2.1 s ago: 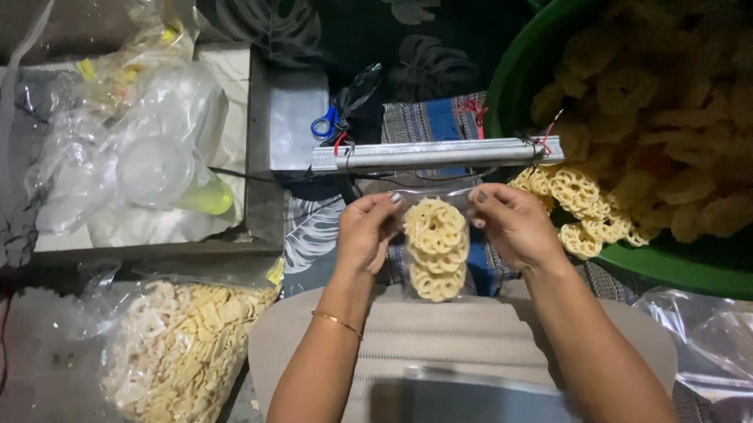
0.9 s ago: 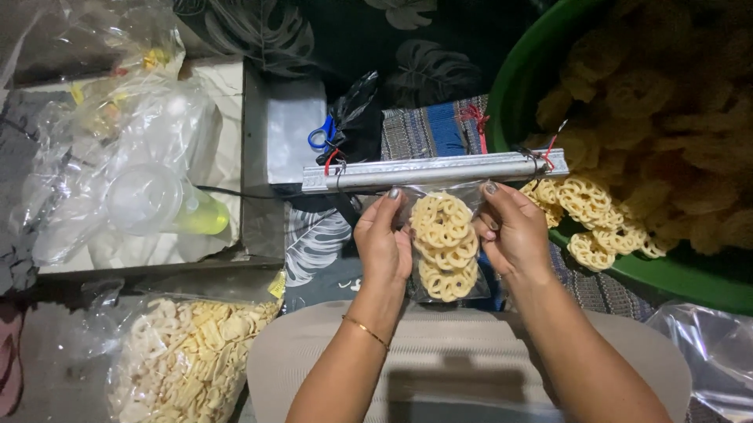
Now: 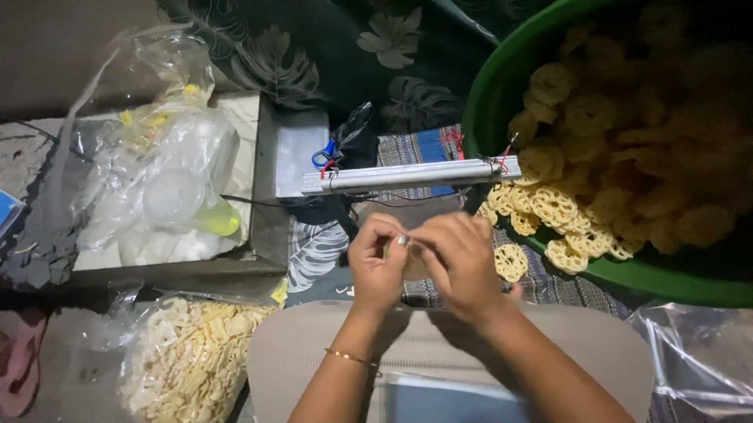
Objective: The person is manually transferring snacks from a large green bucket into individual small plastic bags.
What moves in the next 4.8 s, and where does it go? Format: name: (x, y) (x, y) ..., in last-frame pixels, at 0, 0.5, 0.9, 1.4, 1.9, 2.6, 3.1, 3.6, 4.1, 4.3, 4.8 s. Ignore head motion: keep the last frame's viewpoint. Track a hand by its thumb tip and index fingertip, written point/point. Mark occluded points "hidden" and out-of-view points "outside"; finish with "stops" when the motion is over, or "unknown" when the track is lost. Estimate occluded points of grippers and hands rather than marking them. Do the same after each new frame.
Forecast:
small clear bag of wheel snacks: (414, 258) (416, 285) (446, 323) outside hidden hidden hidden hidden hidden hidden hidden
small clear plastic snack bag: hidden hidden hidden hidden hidden (492, 356) (454, 295) (430, 262) (444, 277) (440, 282) (435, 276)
yellow wheel-shaped cracker: (509, 261) (509, 261) (509, 261) (509, 261) (509, 261) (509, 261) (509, 261) (509, 261) (509, 261) (509, 261) (479, 281)
left hand: (404, 234)/(401, 244) (365, 263)/(362, 279) (457, 333)/(428, 276) (357, 287)/(384, 238) (478, 342)/(467, 333) (462, 369)/(478, 336) (442, 315)/(433, 264) (422, 247)/(421, 239) (420, 262)/(424, 256) (418, 270)/(420, 267) (407, 275)/(416, 266)
right hand: (416, 243)/(407, 231) (514, 302)/(496, 254) (450, 359)/(464, 278) outside (496, 305)/(494, 286) (507, 300)/(501, 280) (464, 290)/(453, 251) (453, 241)/(437, 242) (469, 250)/(459, 225) (513, 262)/(522, 260) (490, 284)/(483, 263)

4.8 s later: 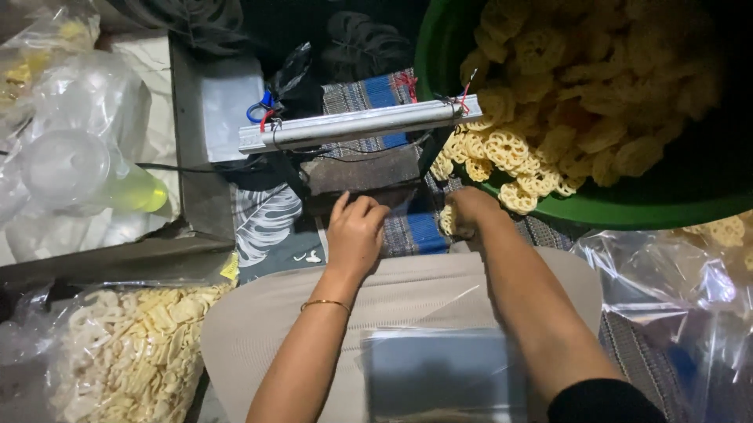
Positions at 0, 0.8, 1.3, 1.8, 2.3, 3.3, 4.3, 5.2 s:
small clear plastic snack bag: (406, 221) (402, 205) (404, 199) (405, 214) (402, 207) (406, 205) (411, 211) (400, 233)
yellow wheel-shaped cracker: (449, 220) (389, 201) (390, 194) (383, 223) hidden hidden hidden hidden
yellow wheel-shaped cracker: hidden hidden (446, 155) (425, 173) (402, 208) (406, 207) (410, 214) hidden
yellow wheel-shaped cracker: hidden hidden hidden hidden hidden (497, 143) (415, 180) (398, 221)
left hand: (377, 224)/(386, 213) (395, 219)/(400, 214) (394, 215)/(399, 210) (399, 223)/(399, 220) (397, 219)/(398, 217) (399, 219)/(404, 216) (402, 230)/(404, 225) (409, 244)/(366, 155)
right hand: (457, 223)/(448, 203) (470, 171)/(458, 168) (448, 181)/(445, 170) (446, 176)/(434, 166) (474, 154)/(465, 149) (505, 156)/(508, 142) (429, 192)/(427, 163) (419, 221)/(415, 219)

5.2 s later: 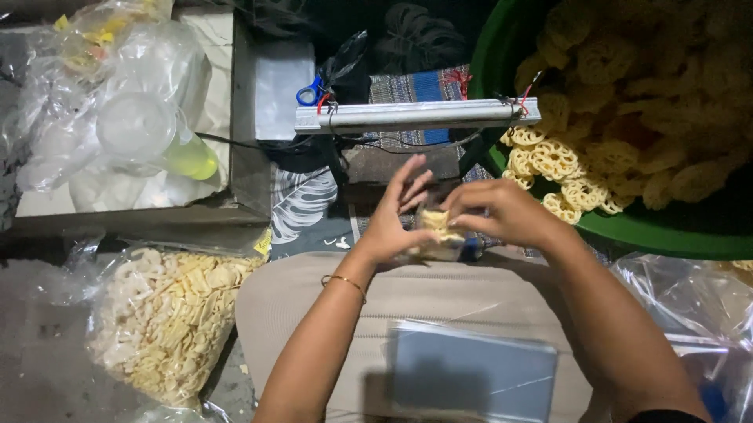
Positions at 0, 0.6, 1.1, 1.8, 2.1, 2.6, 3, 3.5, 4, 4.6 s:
small clear plastic snack bag: (437, 233) (458, 272) (476, 309) (466, 216) (447, 204) (433, 197) (438, 189) (437, 184) (437, 187) (477, 260)
yellow wheel-shaped cracker: hidden hidden hidden hidden hidden (432, 225) (437, 214) (438, 210) (432, 211) hidden
yellow wheel-shaped cracker: (437, 221) (456, 264) hidden hidden hidden (431, 180) (436, 171) (435, 167) (436, 176) hidden
left hand: (445, 244)/(415, 154) (480, 330)/(455, 229) (483, 354)/(471, 344) (436, 229)/(459, 200) (421, 197)/(419, 192) (395, 153)/(394, 153) (402, 144)/(399, 143) (401, 140)/(398, 140) (406, 151)/(403, 155) (423, 226)/(418, 215)
right hand: (456, 224)/(453, 222) (489, 265)/(487, 247) (522, 348)/(519, 343) (514, 218)/(506, 193) (490, 180)/(487, 179) (478, 145)/(475, 145) (483, 139)/(483, 137) (483, 133)/(484, 134) (495, 149)/(492, 148) (501, 261)/(521, 199)

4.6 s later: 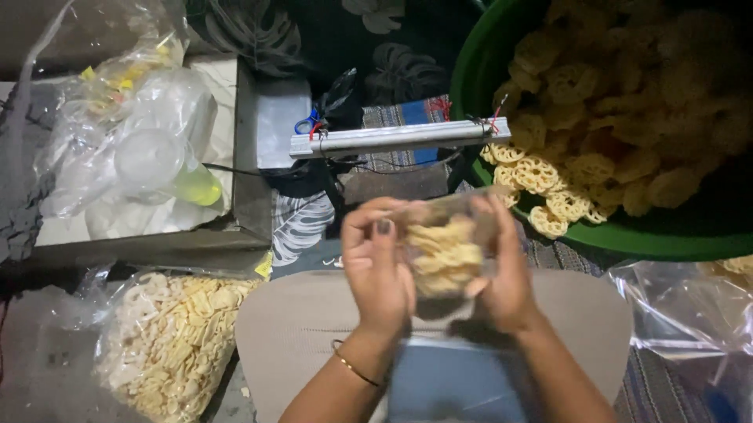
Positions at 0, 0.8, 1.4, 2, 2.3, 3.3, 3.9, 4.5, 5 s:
small clear plastic snack bag: hidden (501, 320) (489, 303) (479, 310) (460, 271) (460, 242) (453, 238) (453, 214) (451, 234)
yellow wheel-shaped cracker: hidden hidden hidden hidden hidden (462, 209) (447, 232) (453, 208) hidden
yellow wheel-shaped cracker: hidden hidden hidden hidden hidden hidden hidden (579, 210) (452, 220)
left hand: (388, 219)/(386, 212) (477, 332)/(484, 290) (479, 323)/(474, 264) (490, 333)/(498, 279) (439, 254)/(438, 250) (437, 244)/(446, 240) (444, 255)/(452, 251) (443, 232)/(448, 229) (441, 246)/(448, 241)

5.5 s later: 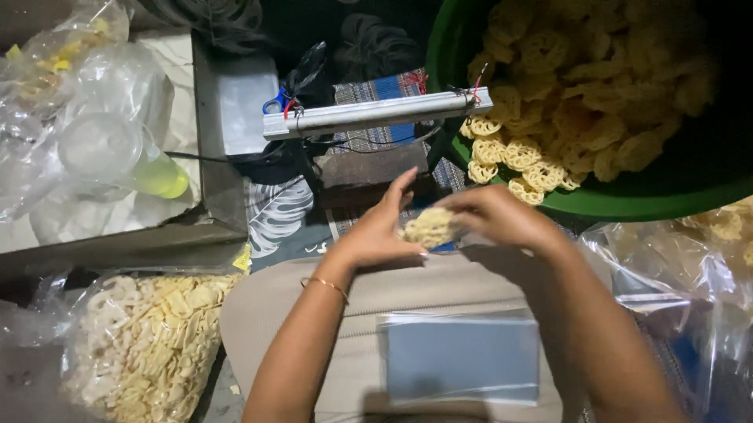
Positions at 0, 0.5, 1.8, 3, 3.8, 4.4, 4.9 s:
small clear plastic snack bag: (431, 230) (438, 221) (429, 213) (439, 208) (465, 343) (446, 214) (431, 234)
yellow wheel-shaped cracker: (431, 224) (441, 212) (435, 206) hidden hidden hidden hidden
yellow wheel-shaped cracker: hidden hidden (509, 147) (433, 211) (465, 339) (447, 210) (431, 229)
left hand: (423, 252)/(419, 177) (422, 254)/(429, 211) (424, 236)/(423, 204) (446, 252)/(435, 172) (416, 346)/(404, 360) (417, 227)/(434, 207) (403, 246)/(401, 240)
right hand: (454, 225)/(442, 211) (468, 199)/(462, 193) (513, 162)/(526, 127) (483, 227)/(489, 170) (529, 354)/(538, 344) (502, 221)/(492, 205) (471, 226)/(463, 225)

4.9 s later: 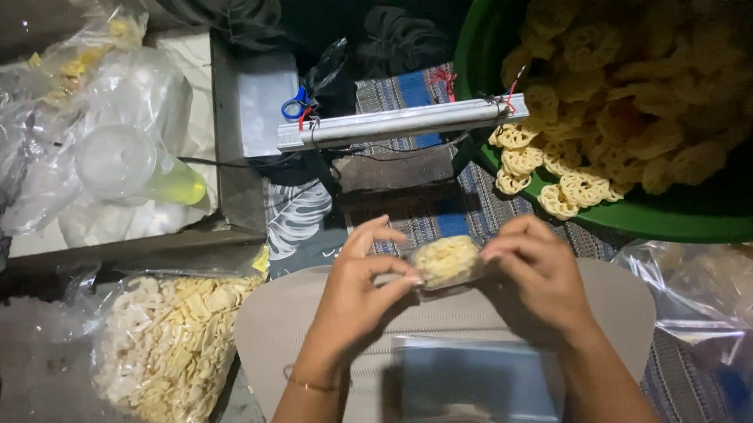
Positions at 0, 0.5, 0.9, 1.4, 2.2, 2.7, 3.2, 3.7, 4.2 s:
small clear plastic snack bag: (447, 264) (414, 221) (411, 202) (413, 193) (412, 202) (400, 268) (482, 344) outside hidden
yellow wheel-shaped cracker: (447, 258) (417, 210) (412, 187) (414, 178) (416, 190) hidden hidden hidden hidden
left hand: (417, 279)/(414, 273) (378, 187)/(378, 186) (374, 165)/(371, 166) (376, 155)/(372, 156) (378, 167)/(378, 172) (342, 265)/(346, 274) outside/(509, 318) (204, 330)/(209, 253) (299, 297)/(294, 287)
right hand: (491, 254)/(482, 254) (461, 177)/(457, 176) (452, 151)/(451, 149) (453, 141)/(454, 141) (458, 155)/(461, 152) (510, 246)/(497, 246) (493, 364)/(484, 274) outside (666, 307)/(648, 291)

